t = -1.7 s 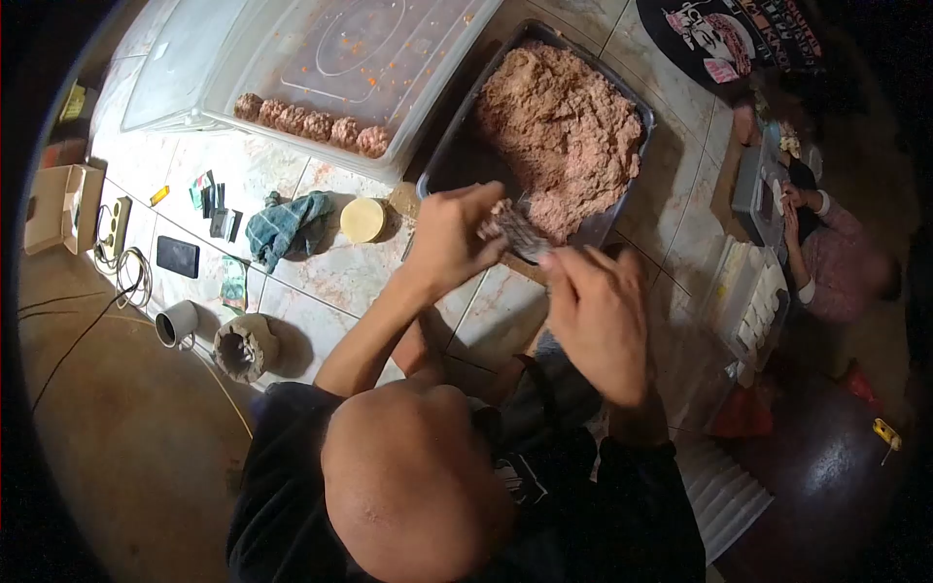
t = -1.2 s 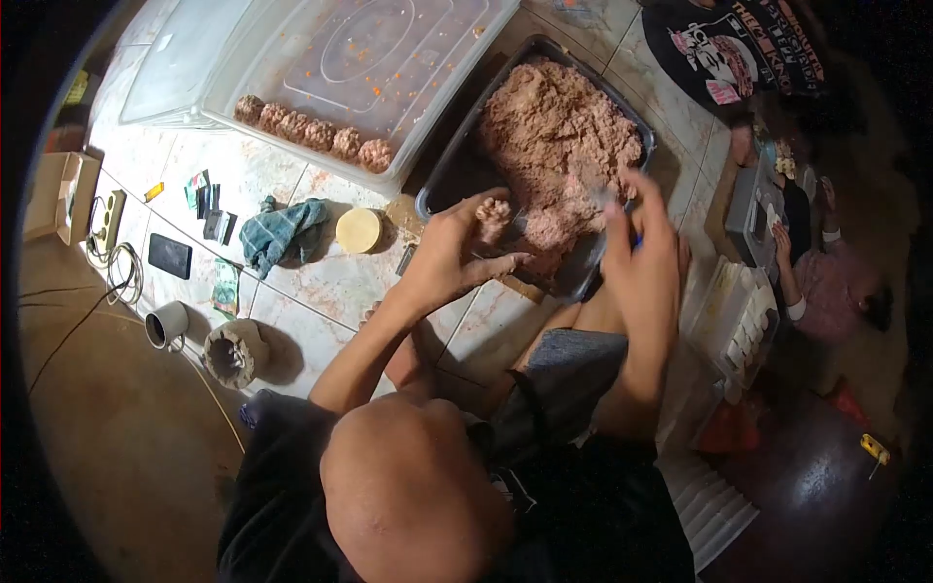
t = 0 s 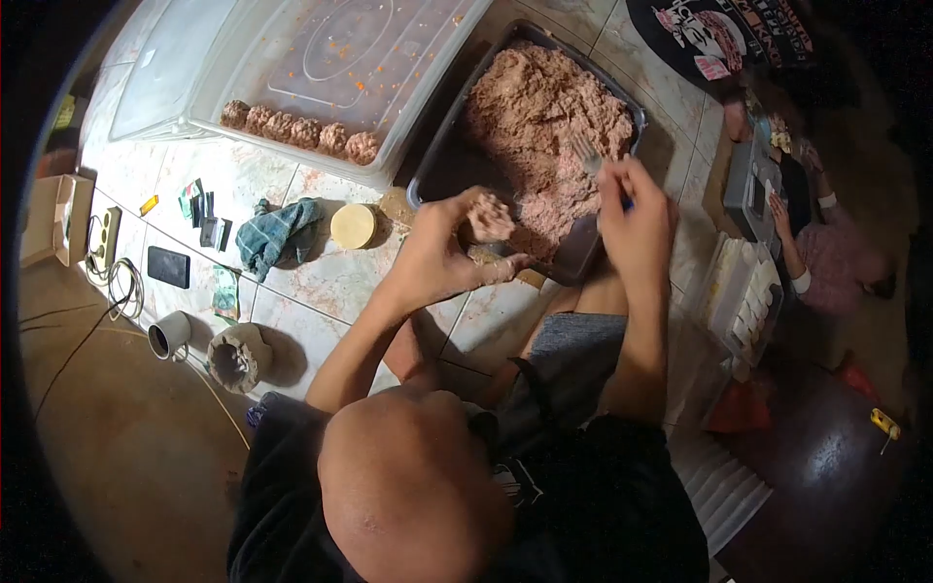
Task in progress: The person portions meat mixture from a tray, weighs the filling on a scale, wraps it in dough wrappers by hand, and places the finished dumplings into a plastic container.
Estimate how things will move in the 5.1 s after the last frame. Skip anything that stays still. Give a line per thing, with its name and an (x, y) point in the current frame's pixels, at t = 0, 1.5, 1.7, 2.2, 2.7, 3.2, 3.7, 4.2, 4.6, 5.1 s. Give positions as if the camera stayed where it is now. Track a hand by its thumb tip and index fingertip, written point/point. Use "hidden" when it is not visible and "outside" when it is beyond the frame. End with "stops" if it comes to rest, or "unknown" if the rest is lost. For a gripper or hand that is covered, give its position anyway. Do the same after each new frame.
blue-handled fork: (598, 168) (553, 234) (563, 248) (579, 238) (564, 224) (544, 225) (575, 244) (580, 242) (521, 244) (464, 243)
meat dumpling: (490, 219) (416, 288) (322, 238) (364, 254) (387, 262) (420, 257) stops
dumpling wrapper with filling: hidden hidden hidden hidden hidden hidden (352, 221) (355, 221) (375, 216) (444, 224)
left hand: (521, 257)/(496, 230) (475, 270)/(437, 262) (374, 224)/(345, 207) (331, 248)/(315, 266) (420, 262)/(401, 241) (404, 262)/(387, 240) (359, 235)/(352, 227) (346, 231)/(350, 217) (335, 194)/(390, 185) (377, 200)/(447, 201)
right hand: (609, 174)/(609, 172) (574, 245)/(574, 239) (582, 249)/(581, 242) (560, 238)/(557, 234) (558, 228)/(557, 223) (544, 224)/(543, 219) (567, 241)/(572, 240) (572, 240)/(576, 240) (523, 244)/(525, 235) (483, 258)/(489, 257)

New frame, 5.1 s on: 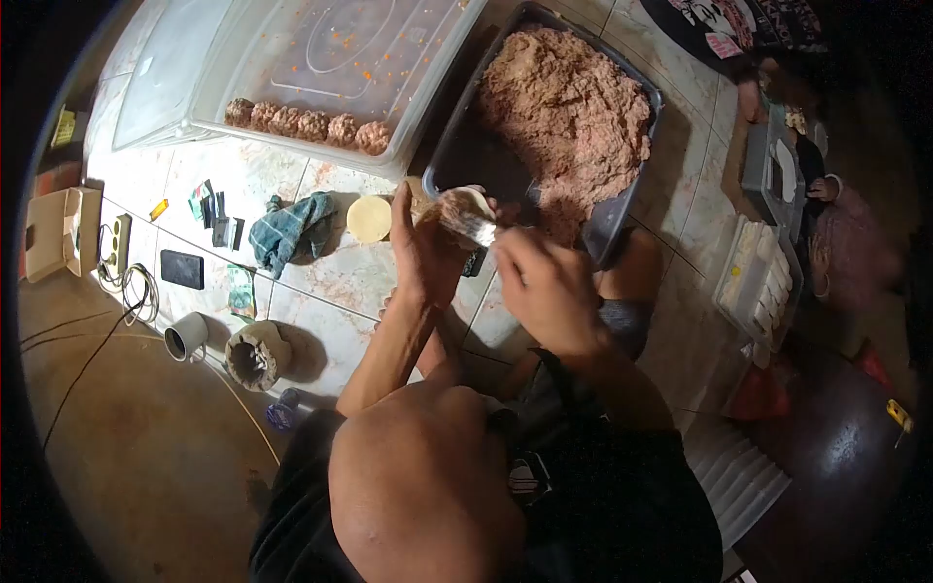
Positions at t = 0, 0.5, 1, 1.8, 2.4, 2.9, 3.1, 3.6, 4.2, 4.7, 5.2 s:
blue-handled fork: (484, 232) (481, 241) (479, 241) (532, 211) (490, 227) (567, 217) (567, 194) (565, 224) (561, 275) (567, 249) (533, 268)
dumpling wrapper with filling: (462, 213) (459, 222) (450, 233) (403, 222) (433, 217) (514, 263) (491, 223) (453, 214) (482, 253) (483, 216) (461, 236)
left hand: (391, 190)/(464, 189) (382, 195)/(469, 194) (380, 205)/(450, 203) (351, 206)/(413, 186) (375, 189)/(457, 180) (465, 188)/(513, 202) (508, 224)/(510, 204) (521, 235)/(489, 208) (532, 260)/(491, 233) (535, 251)/(490, 222) (539, 265)/(481, 231)
right hand: (504, 246)/(511, 246) (503, 250)/(508, 249) (491, 252)/(493, 246) (540, 215)/(545, 214) (500, 249)/(510, 247) (534, 224)/(538, 231) (550, 186)/(552, 191) (576, 248)/(572, 234) (544, 273)/(541, 258) (569, 259)/(565, 259) (555, 289)/(548, 290)

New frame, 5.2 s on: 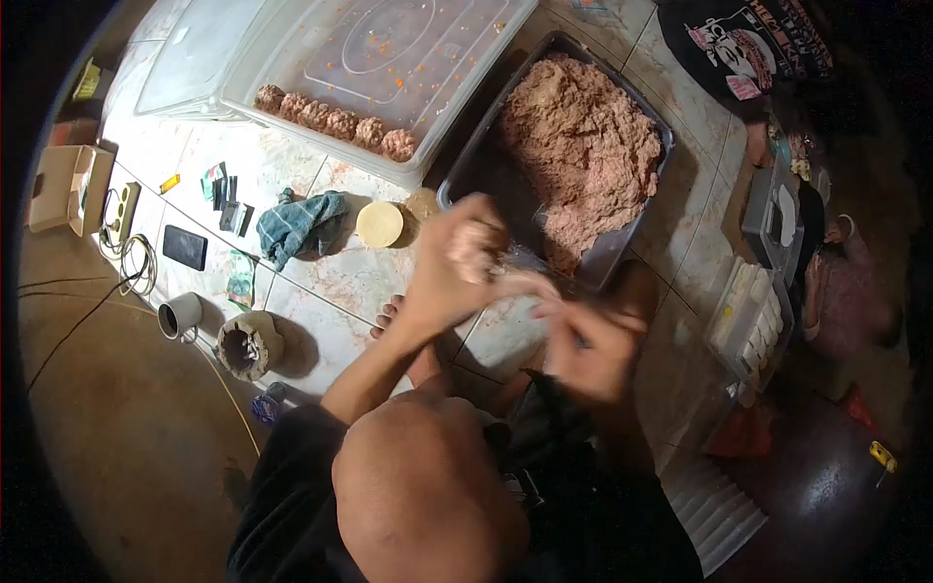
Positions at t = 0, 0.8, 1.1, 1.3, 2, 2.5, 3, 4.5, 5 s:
blue-handled fork: (539, 289) (635, 191) (590, 282) (568, 275) (627, 186) (563, 268) (644, 217) (563, 244) (563, 244)
meat dumpling: (445, 258) (445, 258) hidden hidden hidden hidden hidden hidden (380, 65)
dumpling wrapper with filling: (475, 251) (515, 267) (482, 239) (501, 248) (495, 242) (493, 243) (472, 238) (311, 244) (336, 242)
left hand: (546, 286)/(495, 248) (548, 290)/(531, 265) (519, 271)/(508, 252) (509, 274)/(511, 254) (532, 264)/(505, 242) (497, 258)/(496, 223) (518, 261)/(497, 239) (356, 249)/(329, 244) (355, 251)/(332, 238)
right hand: (558, 310)/(551, 310) (646, 189)/(648, 190) (593, 269)/(601, 270) (574, 283)/(589, 290) (633, 191)/(636, 195) (561, 275)/(569, 276) (635, 201)/(640, 206) (429, 276)/(422, 254) (346, 95)/(344, 53)

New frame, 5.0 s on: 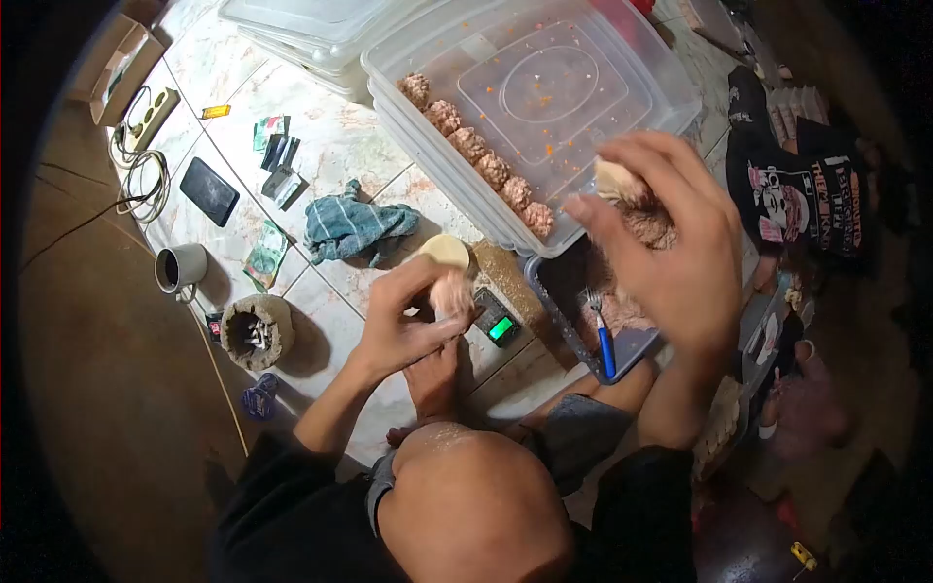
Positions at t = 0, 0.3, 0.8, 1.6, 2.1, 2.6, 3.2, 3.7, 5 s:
meat dumpling: (618, 181) (446, 52) (396, 68) stops
dumpling wrapper with filling: (450, 294) (458, 297) (461, 280) (504, 328) (552, 197) stops
left hand: (466, 310)/(444, 287) (503, 312)/(477, 311) (500, 321)/(488, 298) (487, 334)/(501, 297) (461, 343)/(453, 339) (458, 343)/(452, 339) (460, 342)/(453, 340) (461, 359)/(464, 330) (457, 275)/(455, 256)
right hand: (593, 202)/(607, 155) (423, 25)/(461, 58) outside/(424, 17) (595, 359)/(599, 361) (531, 402)/(535, 391) (481, 398)/(486, 390) (489, 363)/(497, 338) (489, 337)/(480, 324) (603, 325)/(609, 329)

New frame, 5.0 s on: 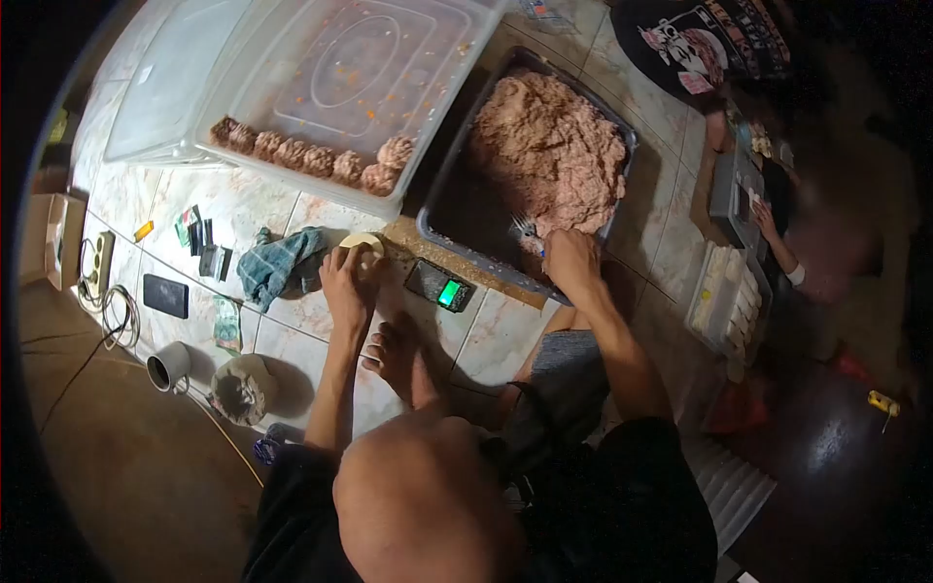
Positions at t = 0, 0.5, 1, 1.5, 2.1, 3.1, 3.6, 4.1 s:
blue-handled fork: (536, 240) (567, 232) (556, 247) (546, 260) (471, 271) (474, 280) (464, 281) (452, 291)
dumpling wrapper with filling: hidden hidden (367, 243) (367, 243) (439, 263) (448, 265) (432, 268) (428, 280)
left hand: (376, 265)/(366, 248) (370, 261)/(367, 254) (374, 262)/(375, 251) (364, 252)/(362, 246) (398, 231)/(460, 230) (394, 231)/(464, 231) (378, 242)/(444, 239) (375, 249)/(444, 254)
right hand: (544, 247)/(555, 248) (582, 253)/(578, 239) (561, 245)/(559, 246) (559, 275)/(554, 264) (493, 291)/(481, 272) (503, 308)/(489, 288) (492, 305)/(479, 284) (469, 317)/(461, 299)

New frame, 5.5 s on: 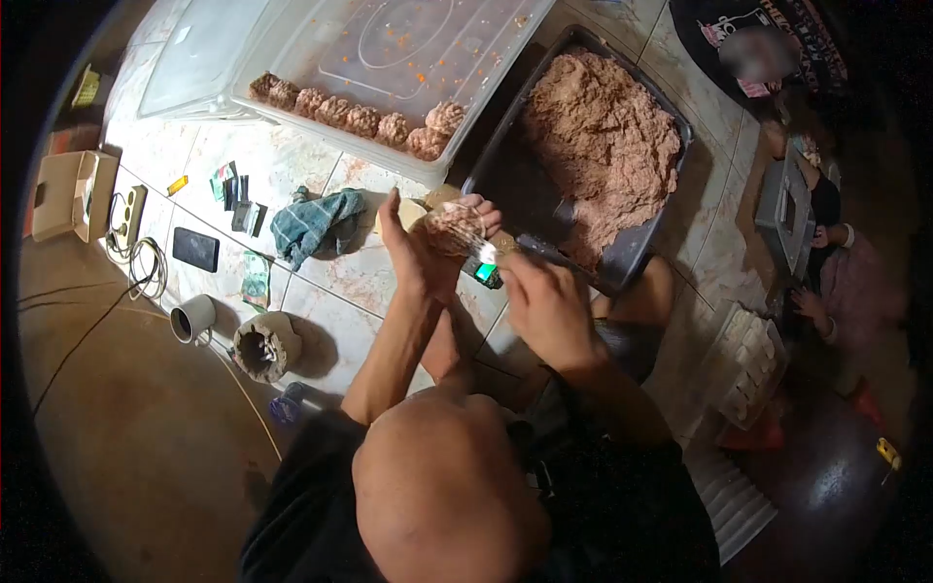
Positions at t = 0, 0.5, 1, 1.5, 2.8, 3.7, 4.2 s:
blue-handled fork: (485, 251) (530, 260) (554, 258) (557, 246) (588, 231) (584, 240) (634, 244)
dumpling wrapper with filling: (450, 229) (470, 271) (480, 258) (460, 230) (482, 209) (498, 233) (477, 237)
left hand: (387, 197)/(471, 198) (452, 181)/(512, 246) (499, 263)/(496, 231) (504, 243)/(482, 213) (547, 238)/(507, 208) (507, 259)/(496, 238) (536, 246)/(503, 240)
right hand: (512, 273)/(510, 265) (557, 261)/(557, 244) (547, 252)/(546, 243) (571, 267)/(565, 252) (605, 268)/(601, 256) (616, 264)/(612, 256) (629, 244)/(625, 243)

